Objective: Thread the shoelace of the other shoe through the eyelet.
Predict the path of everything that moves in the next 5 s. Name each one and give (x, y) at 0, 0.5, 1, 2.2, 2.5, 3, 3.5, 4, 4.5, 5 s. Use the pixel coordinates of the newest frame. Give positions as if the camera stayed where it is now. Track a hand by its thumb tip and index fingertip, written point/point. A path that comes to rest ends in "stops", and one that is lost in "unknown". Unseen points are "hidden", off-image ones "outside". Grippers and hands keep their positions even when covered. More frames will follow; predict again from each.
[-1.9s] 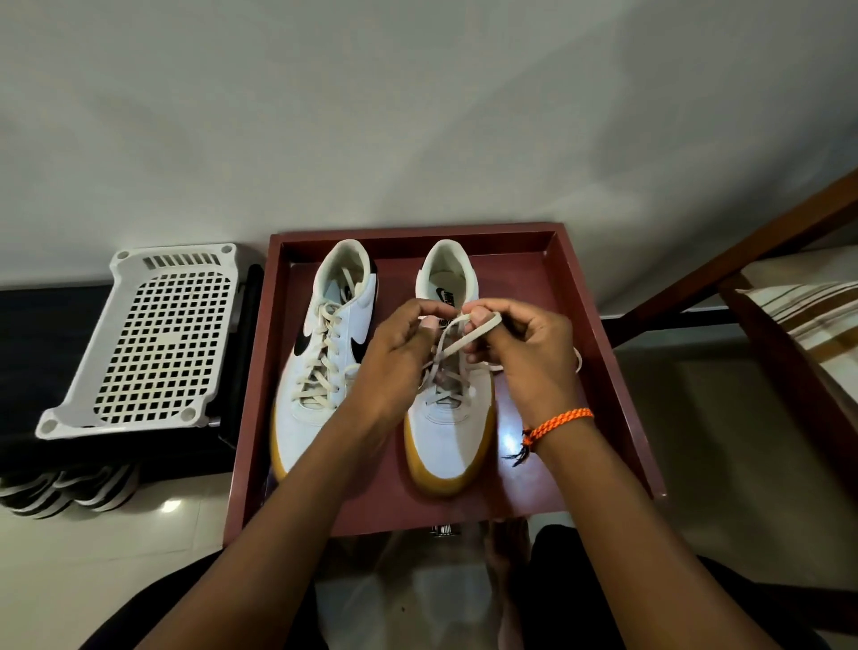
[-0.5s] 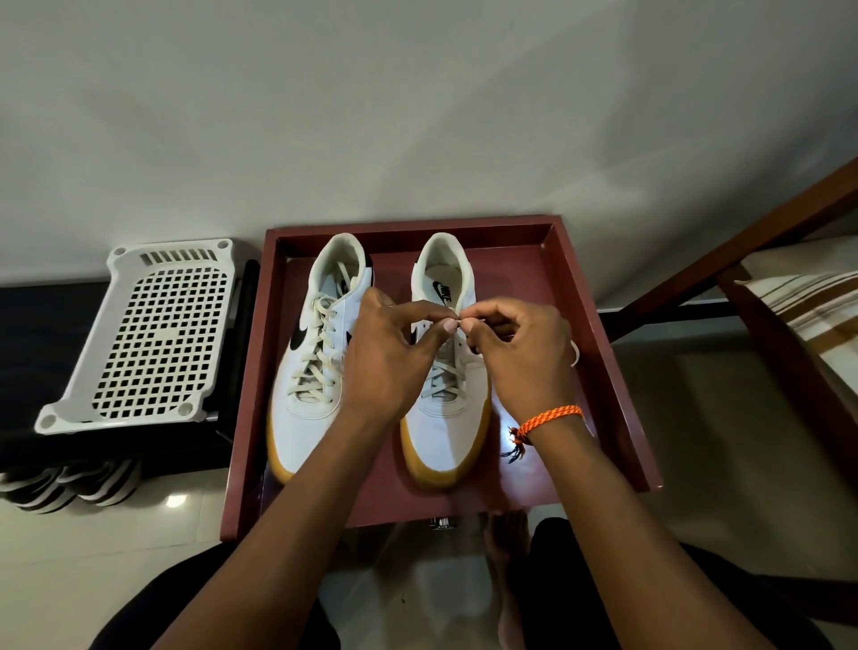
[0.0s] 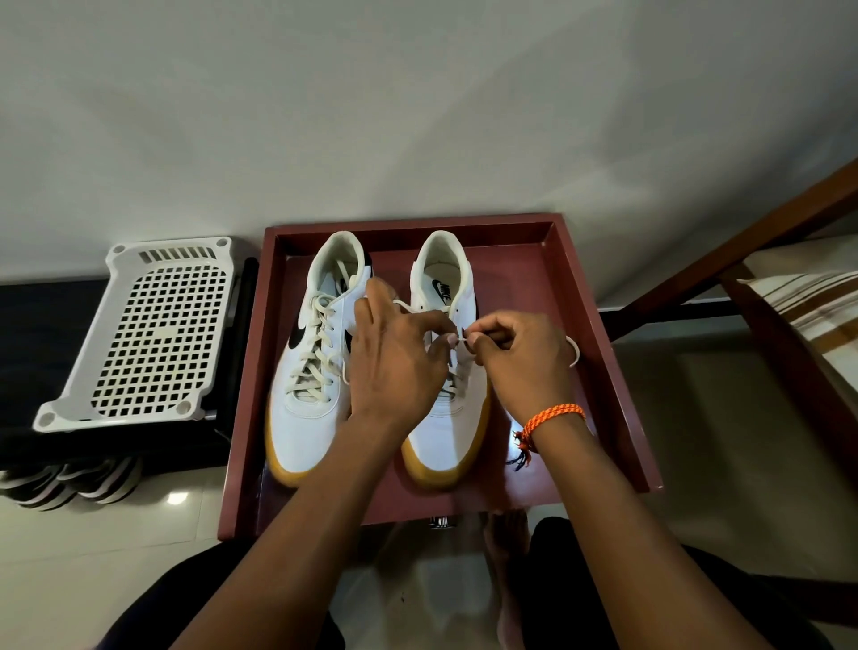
white shoelace: (454, 348) (452, 355) (451, 357) (457, 348) (463, 336) (449, 348) (463, 339) (448, 348) (464, 342) (485, 328)
left hand: (454, 328)/(450, 326) (447, 326)/(437, 337) (446, 332)/(451, 340) (465, 342)/(453, 331) (460, 345)/(454, 337) (463, 352)/(451, 332) (467, 355)/(454, 337) (461, 354)/(454, 336) (465, 357)/(453, 332) (482, 376)/(478, 354)
right hand: (477, 334)/(467, 333) (480, 336)/(466, 347) (492, 340)/(471, 340) (481, 327)/(470, 335) (491, 297)/(478, 303) (472, 345)/(469, 358) (533, 288)/(538, 293) (470, 337)/(474, 355) (495, 298)/(495, 319) (528, 286)/(539, 240)

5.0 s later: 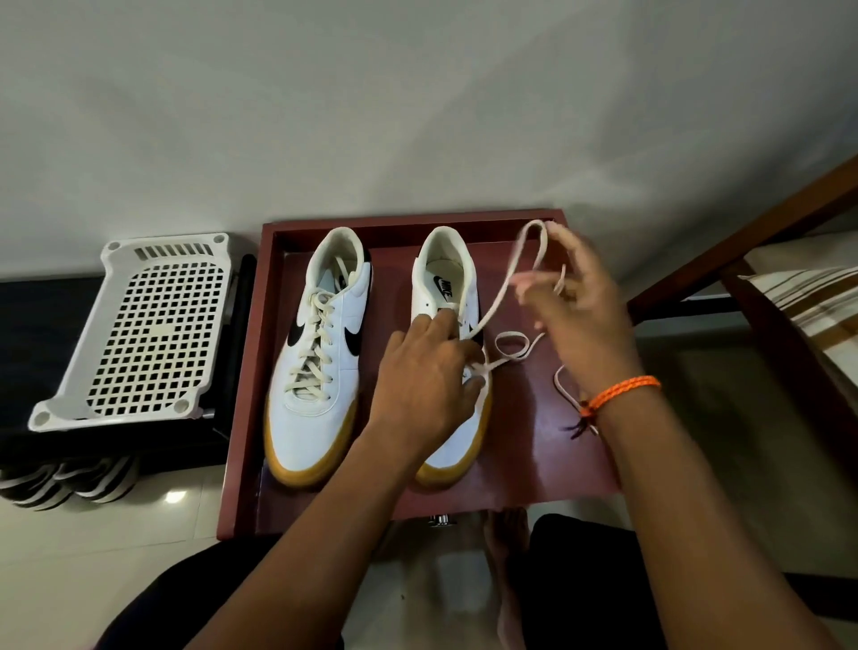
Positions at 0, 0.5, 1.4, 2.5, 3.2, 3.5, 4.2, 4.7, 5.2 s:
white shoelace: (485, 324) (434, 338) (409, 330) (452, 350) (433, 366) (431, 368) (435, 360) (434, 354) (435, 345)
white sneaker with gum sole: (453, 370) (444, 370) (444, 370) (444, 370) (431, 369) (430, 369) (438, 372) stops
left hand: (483, 373)/(479, 351) (424, 312)/(433, 310) (404, 302)/(418, 304) (445, 349)/(452, 351) (406, 334)/(417, 333) (408, 335)/(419, 334) (408, 342)/(420, 338) (428, 338)/(423, 339) (393, 306)/(401, 314)
right hand: (529, 282)/(540, 236) (450, 337)/(438, 334) (424, 334)/(415, 339) (472, 285)/(460, 280) (451, 349)/(449, 351) (448, 350)/(448, 350) (445, 351)/(431, 347) (440, 348)/(431, 344) (453, 356)/(453, 350)

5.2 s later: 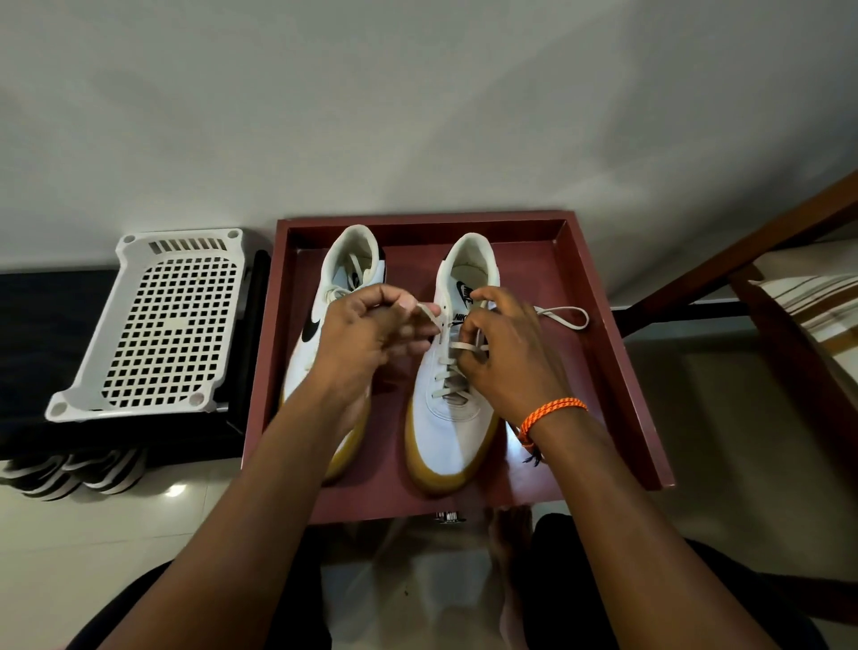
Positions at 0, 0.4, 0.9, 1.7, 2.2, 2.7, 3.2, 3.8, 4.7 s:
white shoelace: (450, 343) (454, 350) (445, 336) (460, 353) (437, 346) (446, 339) (447, 348) (438, 307) (459, 313)
left hand: (411, 304)/(418, 312) (449, 336)/(426, 358) (397, 277)/(401, 312) (435, 315)/(436, 345) (371, 265)/(395, 284) (429, 345)/(428, 337) (413, 284)/(415, 322) (402, 270)/(423, 292) (339, 272)/(366, 278)
right hand: (467, 355)/(467, 348) (460, 354)/(463, 348) (470, 359)/(466, 348) (471, 361)/(466, 349) (471, 363)/(466, 353) (472, 362)/(466, 350) (472, 363)/(463, 349) (446, 333)/(454, 315) (632, 251)/(624, 251)

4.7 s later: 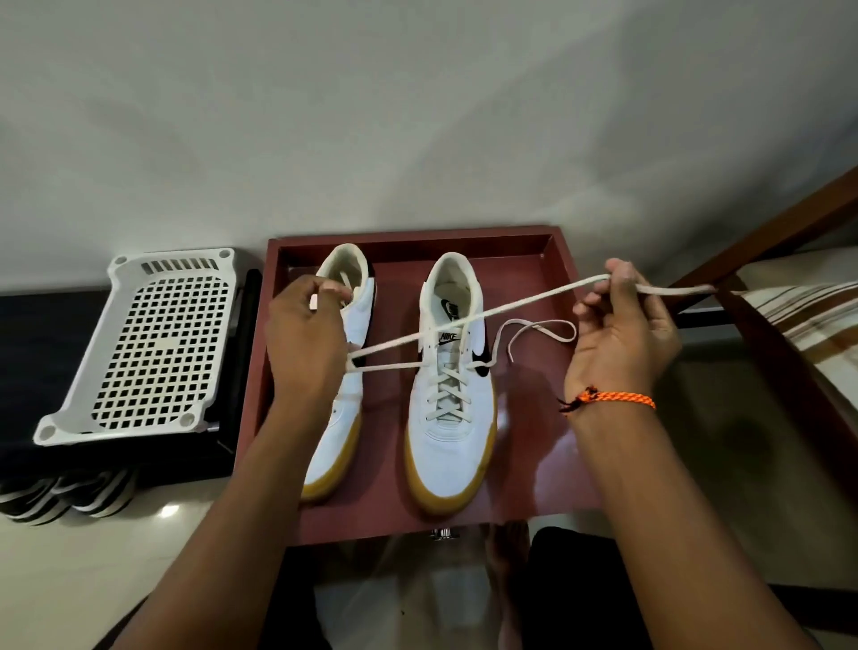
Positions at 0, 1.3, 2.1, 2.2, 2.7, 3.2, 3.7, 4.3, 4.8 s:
white shoelace: (445, 330) (479, 365) (451, 376) (451, 375) (458, 376) (452, 374) (448, 372) (434, 370) (440, 361)
left hand: (326, 291)/(353, 297) (466, 349)/(477, 343) (419, 323)/(441, 323) (422, 328)/(444, 328) (430, 334)/(450, 336) (418, 329)/(436, 333) (408, 337)/(422, 342) (413, 343)/(426, 344) (422, 340)/(422, 348)
right hand: (612, 266)/(604, 267) (524, 378)/(518, 393) (503, 357)/(481, 345) (499, 359)/(480, 352) (523, 371)/(502, 336) (509, 345)/(507, 363) (466, 321)/(463, 330) (444, 348)/(436, 350) (447, 357)/(448, 350)

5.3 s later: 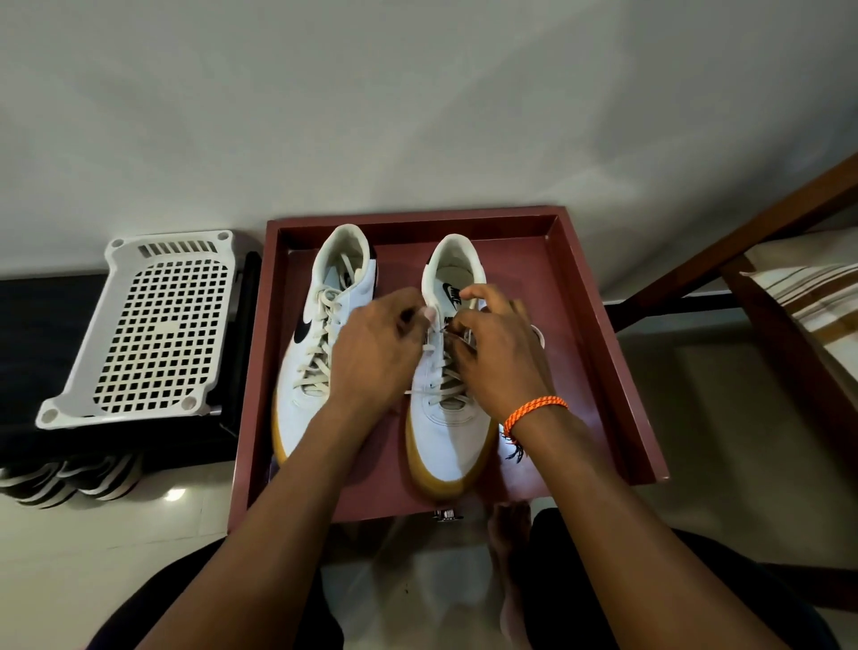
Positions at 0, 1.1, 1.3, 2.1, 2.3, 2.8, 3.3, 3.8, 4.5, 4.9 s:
white shoelace: (446, 348) (438, 337) (447, 336) (441, 337) (443, 336) (443, 338) (423, 325) (415, 327) (419, 345) (458, 295)
left hand: (428, 303)/(418, 330) (415, 294)/(413, 320) (427, 318)/(422, 340) (427, 287)/(417, 330) (432, 323)/(426, 343) (427, 304)/(412, 336) (372, 256)/(392, 284) (363, 287)/(369, 269) (415, 296)/(438, 268) (410, 271)/(441, 269)
right hand: (458, 340)/(453, 337) (461, 341)/(454, 339) (459, 340)/(456, 337) (458, 343)/(453, 333) (459, 342)/(454, 334) (460, 344)/(453, 332) (455, 347)/(450, 331) (435, 341)/(433, 323) (437, 334)/(431, 330) (526, 264)/(517, 265)

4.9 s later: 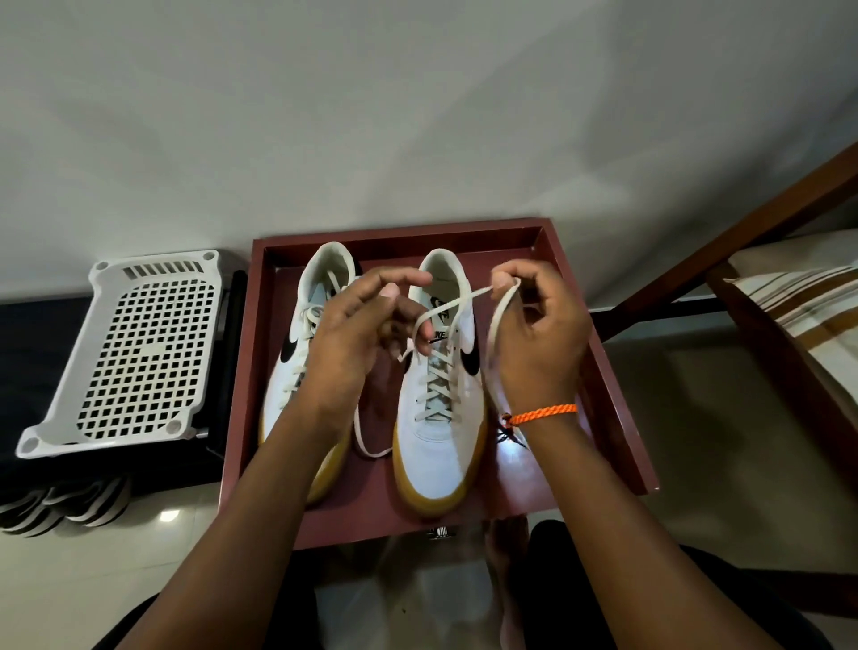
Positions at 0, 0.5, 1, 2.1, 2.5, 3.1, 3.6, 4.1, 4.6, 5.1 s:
white shoelace: (440, 311) (439, 290) (415, 340) (417, 306) (442, 359) (444, 346) (446, 351) (449, 358) (451, 357) (461, 346)
left hand: (390, 288)/(422, 285) (360, 281)/(364, 248) (410, 319)/(418, 287) (337, 305)/(352, 280) (438, 310)/(456, 298) (455, 310)/(453, 304) (433, 325)/(426, 333) (438, 334)/(439, 336) (446, 338)/(447, 338) (438, 329)/(453, 330)
right hand: (507, 278)/(498, 279) (559, 289)/(556, 287) (426, 319)/(414, 337) (488, 305)/(486, 323) (443, 322)/(434, 336) (457, 317)/(458, 314) (477, 329)/(467, 329) (471, 346)/(465, 348) (460, 350)/(466, 353) (513, 309)/(506, 315)

